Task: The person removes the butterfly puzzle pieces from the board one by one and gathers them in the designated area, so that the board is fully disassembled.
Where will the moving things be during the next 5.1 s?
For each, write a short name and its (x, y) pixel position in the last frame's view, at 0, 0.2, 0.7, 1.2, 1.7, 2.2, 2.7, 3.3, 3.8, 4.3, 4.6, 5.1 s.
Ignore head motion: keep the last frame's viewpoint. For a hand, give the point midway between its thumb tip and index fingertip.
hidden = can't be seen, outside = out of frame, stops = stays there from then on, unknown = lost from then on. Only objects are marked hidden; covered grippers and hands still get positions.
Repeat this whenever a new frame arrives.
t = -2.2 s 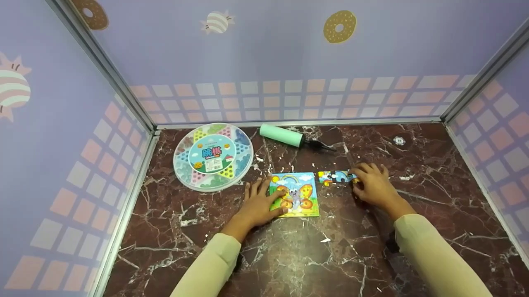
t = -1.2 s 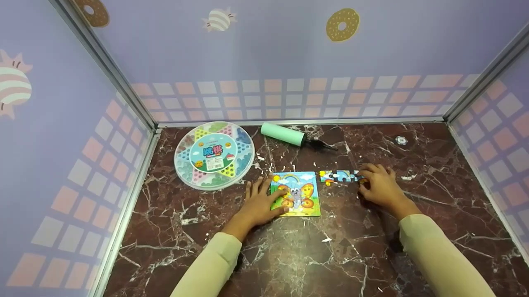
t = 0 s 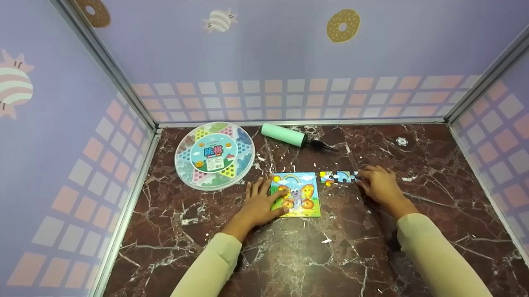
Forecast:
right hand: (353, 176) (352, 172) (352, 170) (352, 170) (353, 170) (353, 170) (353, 170) (353, 170) (353, 172) (347, 171) (334, 171) (307, 179)

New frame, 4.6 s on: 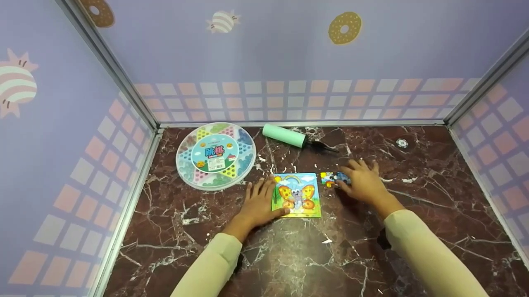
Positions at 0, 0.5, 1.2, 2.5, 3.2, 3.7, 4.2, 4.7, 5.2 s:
right hand: (335, 172) (308, 180) (286, 189) (278, 191) stops

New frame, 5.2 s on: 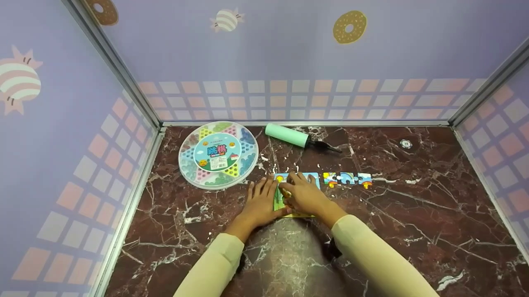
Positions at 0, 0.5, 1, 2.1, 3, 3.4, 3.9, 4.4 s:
green and yellow wing puzzle piece: (283, 194) (282, 194) (283, 194) (297, 193) (309, 193) (320, 194) (326, 194) (329, 194)
right hand: (277, 190) (277, 193) (277, 198) (292, 193) (305, 191) (312, 191) (321, 193) (325, 193)

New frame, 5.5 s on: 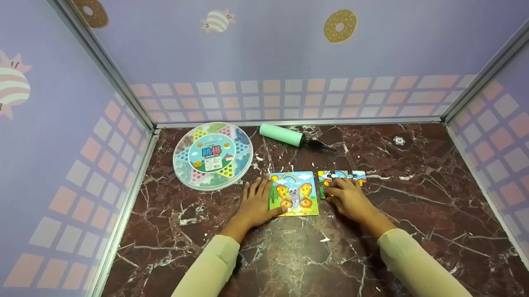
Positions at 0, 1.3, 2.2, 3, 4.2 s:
right hand: (322, 192) (322, 192) (315, 190) (303, 188) (293, 189)

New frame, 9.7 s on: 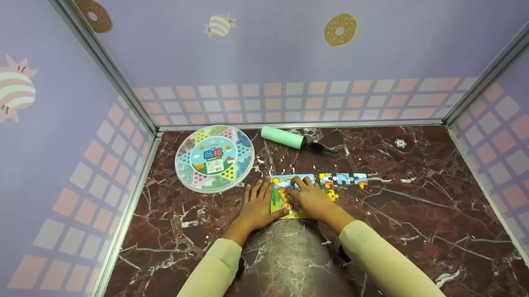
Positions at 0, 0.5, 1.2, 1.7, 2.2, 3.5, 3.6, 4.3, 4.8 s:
purple butterfly body puzzle piece: (293, 196) (293, 197) (292, 196) (291, 195) (292, 196) (297, 195) (297, 195) (302, 196) (306, 196)
right hand: (285, 192) (283, 196) (285, 199) (286, 198) (288, 199) (293, 193) (293, 192) (297, 194) (301, 194)

